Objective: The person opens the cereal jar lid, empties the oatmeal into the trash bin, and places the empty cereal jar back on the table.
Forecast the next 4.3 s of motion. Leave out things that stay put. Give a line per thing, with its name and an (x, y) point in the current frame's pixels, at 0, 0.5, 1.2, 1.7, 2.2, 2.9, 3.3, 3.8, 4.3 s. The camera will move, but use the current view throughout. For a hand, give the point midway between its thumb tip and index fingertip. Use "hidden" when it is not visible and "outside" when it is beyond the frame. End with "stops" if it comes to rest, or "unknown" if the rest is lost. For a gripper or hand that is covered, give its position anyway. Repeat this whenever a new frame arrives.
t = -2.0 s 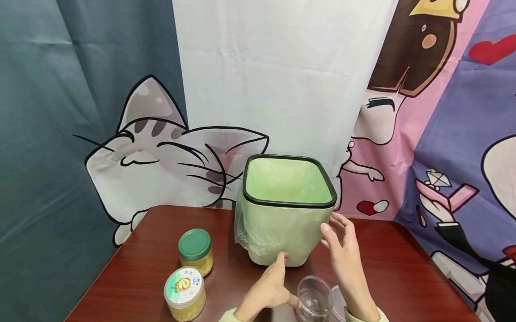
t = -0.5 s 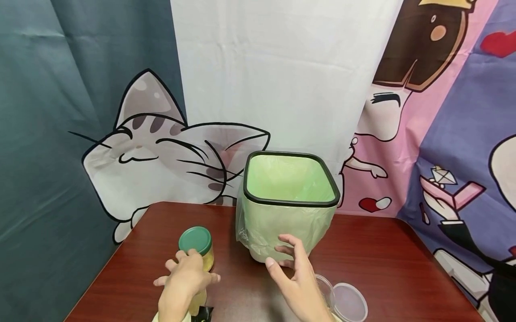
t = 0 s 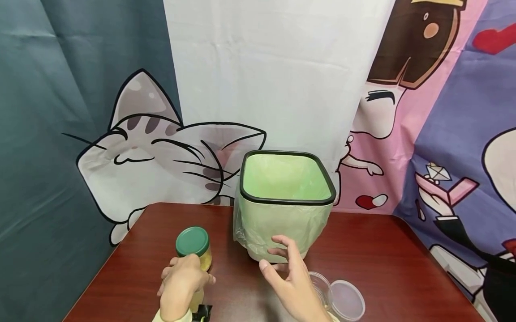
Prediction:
clear jar of yellow cereal: (195, 301) (194, 297) (195, 297) (203, 298) (222, 296) (238, 287) (246, 283) (251, 286) (257, 288)
jar lid with cartoon label: hidden hidden (197, 270) (208, 272) (225, 272) (236, 263) (246, 266) (253, 266) (259, 263)
left hand: (205, 276) (197, 276) (198, 284) (209, 287) (226, 281) (237, 267) (247, 269) (257, 267) (261, 261)
right hand: (265, 252) (263, 254) (258, 259) (257, 260) (250, 270) (246, 272) (243, 275) (247, 275) (256, 268)

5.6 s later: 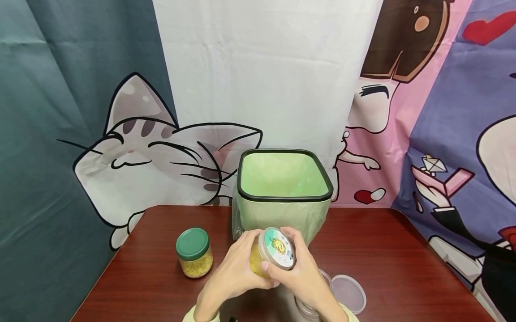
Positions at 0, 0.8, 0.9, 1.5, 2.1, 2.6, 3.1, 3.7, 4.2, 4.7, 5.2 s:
clear jar of yellow cereal: (264, 257) (268, 265) (268, 266) (265, 271) (263, 275) (266, 267) (268, 269) (263, 274) stops
jar lid with cartoon label: (278, 248) (283, 259) (284, 261) (281, 267) (279, 271) (281, 262) (283, 264) (281, 270) stops
left hand: (272, 259) (273, 268) (273, 269) (271, 274) (271, 279) (271, 271) (273, 274) (270, 278) (269, 274) stops
right hand: (271, 249) (271, 256) (271, 258) (271, 265) (266, 276) (273, 254) (274, 259) (271, 269) (271, 260) (269, 266) (270, 262)

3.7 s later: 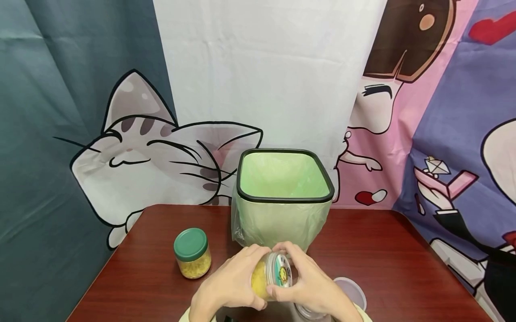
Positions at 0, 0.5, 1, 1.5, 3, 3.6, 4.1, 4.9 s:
right hand: (270, 272) (271, 263) (268, 269) (269, 265) (270, 261) (270, 272) (269, 275) (271, 264)

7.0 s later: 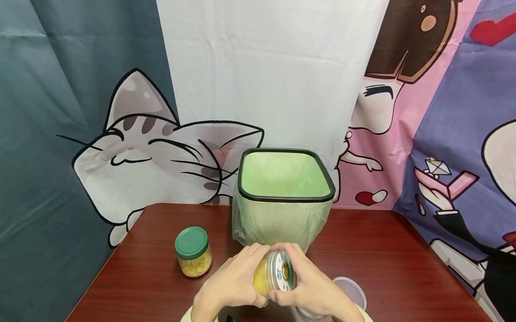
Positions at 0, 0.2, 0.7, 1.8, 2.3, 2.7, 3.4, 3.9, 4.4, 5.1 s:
clear jar of yellow cereal: (263, 276) (262, 276) (263, 276) (259, 281) (256, 286) (256, 286) (256, 284) (261, 277) (266, 273) (267, 273)
jar lid with cartoon label: (283, 272) (283, 272) (284, 271) (280, 276) (277, 284) (278, 284) (281, 282) (290, 267) (302, 261) (340, 263)
left hand: (270, 277) (270, 278) (269, 279) (268, 285) (266, 288) (266, 290) (265, 286) (264, 281) stops
right hand: (270, 274) (269, 275) (270, 261) (265, 279) (263, 289) (264, 291) (268, 289) (276, 267) (290, 258) (331, 259)

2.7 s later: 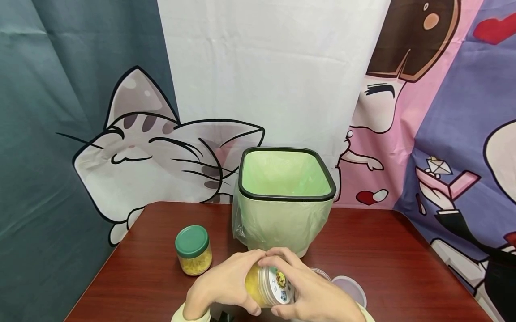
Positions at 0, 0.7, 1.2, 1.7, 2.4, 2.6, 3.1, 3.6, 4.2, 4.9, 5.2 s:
clear jar of yellow cereal: (256, 285) (257, 283) (261, 276) (267, 272) (267, 272) (267, 272) (264, 269) (260, 261) (259, 257) (260, 255) (261, 252)
jar lid with cartoon label: (278, 284) (282, 281) (290, 267) (303, 260) (341, 262) (356, 266) (375, 281) (379, 295) (379, 297) (390, 306) (390, 306)
left hand: (266, 289) (266, 285) (264, 280) (266, 278) (265, 277) (265, 277) (263, 274) (261, 266) (261, 259) (261, 257) (263, 254)
right hand: (264, 290) (268, 288) (277, 267) (290, 257) (331, 258) (347, 261) (367, 279) (372, 298) (371, 298) (363, 256) (347, 244)

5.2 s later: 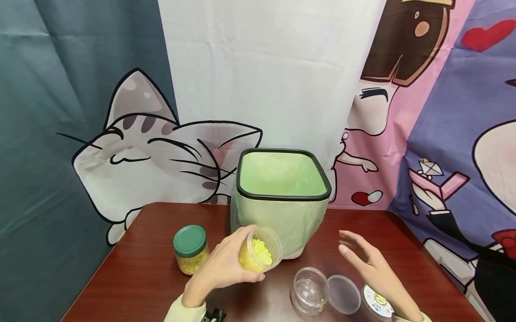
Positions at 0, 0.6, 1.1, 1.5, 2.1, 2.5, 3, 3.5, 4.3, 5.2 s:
clear jar of yellow cereal: (259, 250) (257, 246) (256, 245) (256, 242) (259, 242) (259, 237) (258, 231) (257, 229) (258, 223) (258, 212)
left hand: (260, 252) (260, 248) (258, 246) (258, 243) (260, 243) (262, 236) (259, 231) (259, 228) (257, 224) (259, 212)
right hand: (342, 242) (330, 212) (329, 201) (329, 196) (322, 194) stops

